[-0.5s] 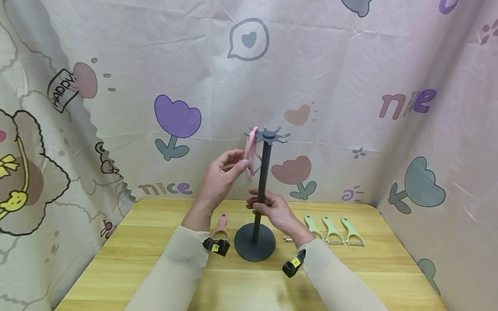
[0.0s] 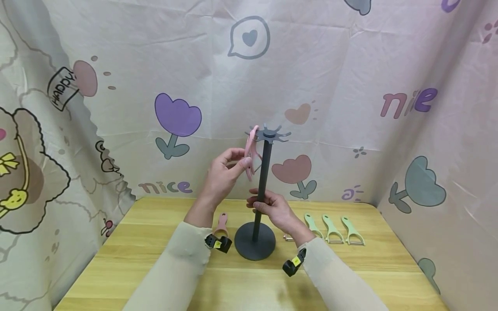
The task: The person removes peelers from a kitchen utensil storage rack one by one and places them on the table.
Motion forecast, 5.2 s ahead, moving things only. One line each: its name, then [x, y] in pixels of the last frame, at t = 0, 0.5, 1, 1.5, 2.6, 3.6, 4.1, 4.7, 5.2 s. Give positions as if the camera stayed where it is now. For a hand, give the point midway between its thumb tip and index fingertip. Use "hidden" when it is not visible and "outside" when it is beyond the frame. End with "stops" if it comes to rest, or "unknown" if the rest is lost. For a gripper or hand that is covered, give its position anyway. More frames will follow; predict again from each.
pink peeler: [249, 155] [247, 154] [247, 152] [244, 149] [227, 161] [207, 185] [191, 200] [181, 212] [182, 218]
left hand: [245, 157] [243, 157] [242, 154] [239, 151] [223, 166] [202, 190] [186, 205] [174, 218] [173, 223]

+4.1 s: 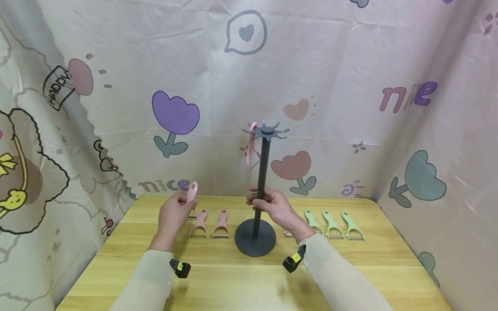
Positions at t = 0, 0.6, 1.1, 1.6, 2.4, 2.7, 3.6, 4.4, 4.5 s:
pink peeler: [191, 198] [181, 210] [182, 216] [182, 220] stops
left hand: [185, 203] [174, 216] [173, 221] [175, 227] stops

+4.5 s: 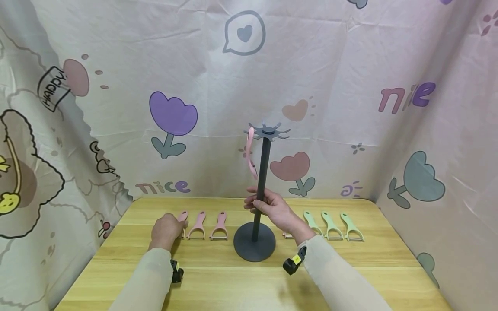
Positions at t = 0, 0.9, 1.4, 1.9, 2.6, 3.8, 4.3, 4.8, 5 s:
pink peeler: [249, 152] [249, 152] [249, 152] [249, 152] [248, 153] [247, 154] [244, 153] [239, 152] [231, 152]
left hand: [175, 229] [182, 205] [204, 183] [227, 169] [242, 158] [244, 157] [243, 156] [237, 156] [231, 156]

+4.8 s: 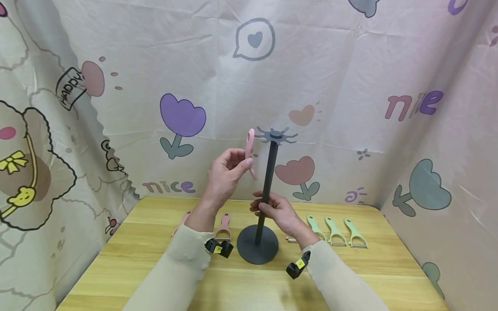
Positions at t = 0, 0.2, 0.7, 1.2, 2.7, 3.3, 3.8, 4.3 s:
pink peeler: [249, 154] [242, 153] [225, 162] [214, 173] [172, 209] [167, 217] [167, 220] hidden
left hand: [245, 158] [238, 158] [220, 168] [209, 178] [166, 213] [158, 223] [157, 225] unknown

